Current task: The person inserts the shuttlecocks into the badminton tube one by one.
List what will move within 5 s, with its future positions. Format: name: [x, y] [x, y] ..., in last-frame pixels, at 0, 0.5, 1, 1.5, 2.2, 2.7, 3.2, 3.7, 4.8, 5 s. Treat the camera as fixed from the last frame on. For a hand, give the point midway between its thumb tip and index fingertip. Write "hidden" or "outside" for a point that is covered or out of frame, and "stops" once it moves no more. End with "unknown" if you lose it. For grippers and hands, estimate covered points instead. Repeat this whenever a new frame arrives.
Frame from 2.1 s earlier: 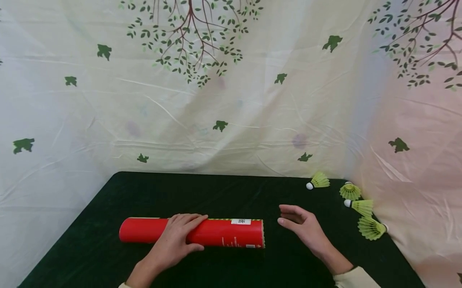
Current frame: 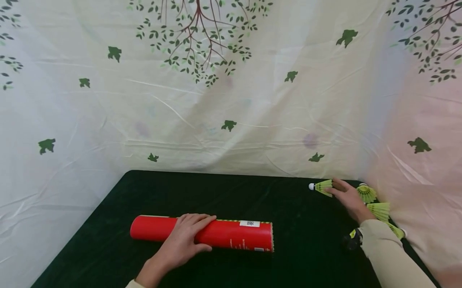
yellow shuttlecock: [322, 187] [320, 190] [318, 191] [316, 191] [312, 190] [310, 192] [303, 210] [288, 233] [275, 234] [274, 234]
right hand: [330, 182] [329, 185] [328, 186] [324, 185] [319, 184] [318, 186] [316, 202] [300, 223] [283, 226] [282, 226]

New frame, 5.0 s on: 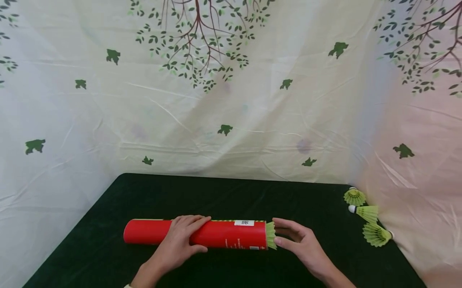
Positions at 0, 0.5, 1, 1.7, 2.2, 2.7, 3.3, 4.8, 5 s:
right hand: [277, 227] [272, 228] [275, 231] [272, 230] [271, 230] [283, 230] [351, 213] [381, 206] [375, 205]

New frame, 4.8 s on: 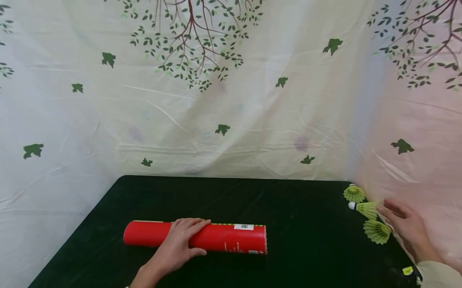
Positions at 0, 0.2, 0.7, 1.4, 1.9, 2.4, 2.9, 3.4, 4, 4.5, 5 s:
yellow shuttlecock: [365, 209] [363, 208] [355, 207] [348, 210] [348, 210] [348, 211] [344, 209] [320, 212] [283, 237] [273, 235] [272, 234]
right hand: [380, 203] [374, 202] [367, 204] [359, 206] [358, 205] [355, 203] [352, 202] [330, 203] [292, 225] [280, 225] [278, 226]

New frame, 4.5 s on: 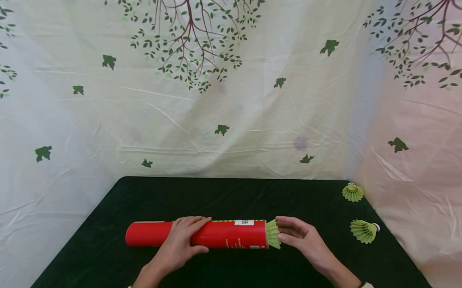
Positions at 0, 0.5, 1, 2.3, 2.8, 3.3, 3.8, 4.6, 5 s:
yellow shuttlecock: [365, 231] [365, 231] [365, 231] [365, 231] [367, 231] [369, 232] [377, 234] [354, 229] [319, 232]
right hand: [280, 225] [278, 225] [270, 226] [283, 221] [345, 219] [372, 226] [387, 233] [363, 227] [328, 225]

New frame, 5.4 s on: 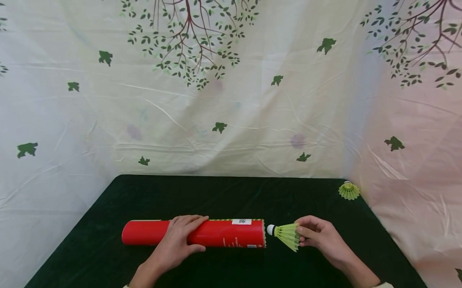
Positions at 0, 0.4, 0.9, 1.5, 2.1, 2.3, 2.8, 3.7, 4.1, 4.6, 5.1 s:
yellow shuttlecock: [285, 235] [272, 237] [269, 235] [268, 233] [268, 233] [267, 234] [263, 232] hidden hidden hidden hidden
right hand: [297, 226] [279, 224] [276, 220] [276, 224] [276, 225] [276, 225] [266, 225] [275, 221] [306, 205] [338, 193] [358, 190]

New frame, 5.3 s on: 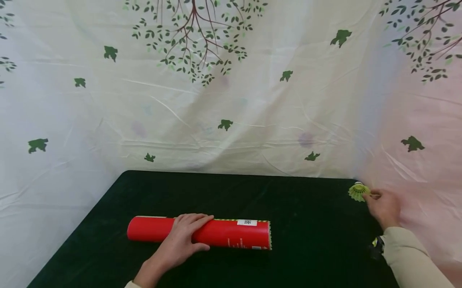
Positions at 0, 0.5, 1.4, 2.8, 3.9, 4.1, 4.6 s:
yellow shuttlecock: [359, 191] [360, 192] [315, 202] [274, 236] [270, 233] [269, 234] [271, 237]
right hand: [368, 194] [372, 197] [326, 205] [282, 231] [281, 225] [282, 226] [282, 230]

